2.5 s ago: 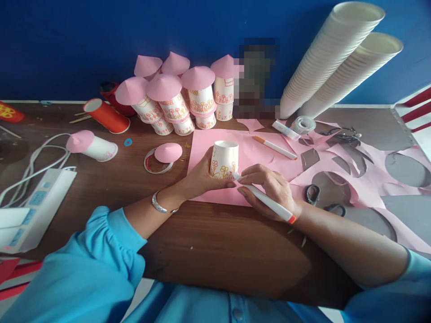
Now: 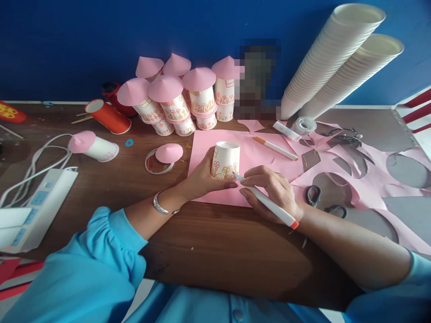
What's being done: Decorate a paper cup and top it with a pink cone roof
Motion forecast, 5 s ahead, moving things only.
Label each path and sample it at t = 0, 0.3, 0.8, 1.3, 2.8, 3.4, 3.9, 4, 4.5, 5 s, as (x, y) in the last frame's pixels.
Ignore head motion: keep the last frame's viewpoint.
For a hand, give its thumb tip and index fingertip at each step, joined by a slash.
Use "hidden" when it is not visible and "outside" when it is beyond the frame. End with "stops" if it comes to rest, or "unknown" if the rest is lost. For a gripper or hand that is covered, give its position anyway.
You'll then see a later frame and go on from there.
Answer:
white marker with red end: (267, 202) (266, 202) (264, 199) (261, 199) (258, 169) (273, 200) (268, 198) (266, 197) (269, 199) (265, 202)
left hand: (242, 185)/(229, 151) (243, 185)/(229, 150) (244, 186)/(230, 151) (243, 188)/(230, 152) (241, 190)/(233, 156) stops
right hand: (242, 188)/(241, 186) (241, 188)/(240, 187) (240, 186)/(238, 184) (237, 186)/(235, 183) (234, 183)/(244, 149) (249, 188)/(247, 185) (246, 186)/(244, 183) (245, 186)/(243, 183) (248, 187)/(245, 183) (245, 189)/(241, 186)

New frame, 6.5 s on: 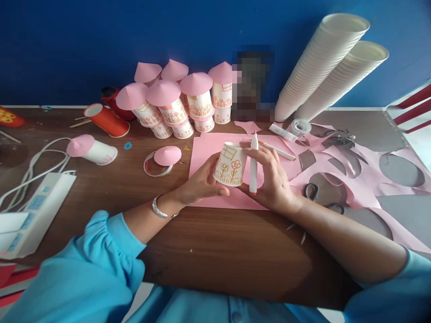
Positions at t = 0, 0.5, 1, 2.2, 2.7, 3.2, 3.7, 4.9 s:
white paper cup with flower drawings: (230, 164) (222, 162) (221, 161) (222, 162) (223, 163) (221, 162) (230, 168) (220, 162)
white marker with red end: (254, 162) (270, 184) (265, 198) (261, 202) (259, 200) (265, 186) (256, 166) (263, 199)
left hand: (231, 194)/(234, 160) (234, 184)/(229, 160) (235, 182)/(231, 167) (235, 184)/(230, 165) (238, 184)/(231, 165) (231, 184)/(229, 161) (225, 190)/(237, 162) (236, 184)/(225, 158)
right hand: (232, 183)/(241, 152) (251, 194)/(244, 167) (247, 192)/(244, 188) (243, 194)/(238, 190) (242, 192)/(236, 188) (245, 194)/(241, 174) (233, 184)/(242, 154) (241, 195)/(240, 186)

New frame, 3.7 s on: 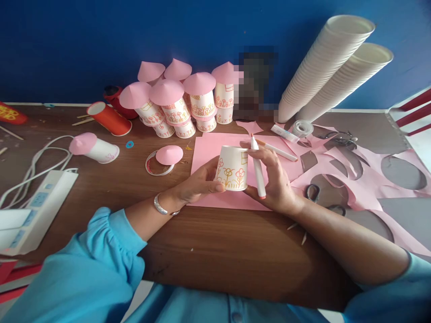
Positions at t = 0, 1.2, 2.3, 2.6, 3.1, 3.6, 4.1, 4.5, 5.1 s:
white paper cup with flower drawings: (232, 168) (222, 162) (222, 161) (228, 169) (225, 164) (227, 165) (228, 166) (229, 166) (225, 163)
white marker with red end: (258, 167) (265, 200) (273, 185) (255, 173) (272, 189) (264, 209) (263, 206) (260, 204) (264, 206)
left hand: (227, 190)/(239, 162) (238, 184)/(227, 158) (227, 177)/(230, 157) (230, 189)/(237, 163) (237, 187)/(230, 161) (241, 188)/(230, 159) (242, 190)/(229, 159) (243, 191)/(230, 160) (240, 186)/(228, 158)
right hand: (234, 184)/(244, 154) (243, 195)/(242, 187) (247, 187)/(246, 169) (233, 186)/(240, 155) (254, 197)/(246, 166) (244, 197)/(242, 194) (243, 194)/(240, 192) (242, 192)/(238, 191) (244, 193)/(241, 192)

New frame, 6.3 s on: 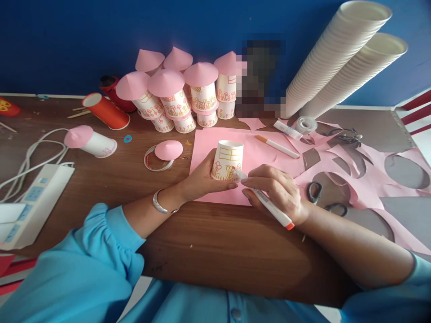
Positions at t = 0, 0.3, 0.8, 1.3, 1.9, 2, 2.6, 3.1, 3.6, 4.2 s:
white paper cup with flower drawings: (228, 161) (227, 160) (226, 159) (225, 158) (232, 163) (230, 162) (237, 159) (237, 162) (231, 163) (227, 160)
white marker with red end: (265, 200) (265, 199) (268, 200) (275, 170) (263, 165) (260, 166) (265, 161) (265, 162) (258, 164) (267, 165)
left hand: (242, 185)/(231, 156) (242, 185)/(231, 155) (241, 182)/(231, 155) (235, 182)/(230, 155) (234, 190)/(236, 153) (235, 189)/(233, 152) (231, 178)/(241, 158) (232, 185)/(240, 154) (237, 187)/(236, 157) (236, 183)/(233, 156)
right hand: (246, 187)/(241, 184) (247, 187)/(241, 182) (247, 193)/(242, 184) (249, 179)/(251, 156) (236, 181)/(248, 150) (235, 181)/(247, 150) (237, 180)/(251, 141) (235, 183)/(250, 148) (233, 185)/(244, 149) (240, 181)/(251, 146)

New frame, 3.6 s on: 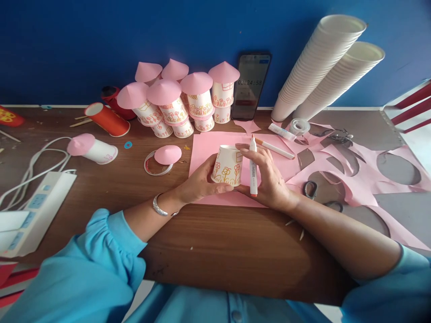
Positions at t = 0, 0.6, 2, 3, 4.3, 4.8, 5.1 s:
white marker with red end: (253, 166) (261, 166) (257, 200) (257, 199) (259, 193) (260, 163) (257, 164)
left hand: (234, 188)/(233, 159) (233, 185)/(229, 159) (233, 181)/(226, 157) (232, 181)/(226, 156) (232, 181)/(226, 157) (227, 180)/(229, 155) (227, 183)/(235, 158)
right hand: (231, 186)/(239, 152) (236, 183)/(245, 149) (240, 196)/(235, 188) (239, 195)/(235, 188) (243, 197)/(237, 179) (234, 186)/(248, 148) (232, 183)/(243, 150)

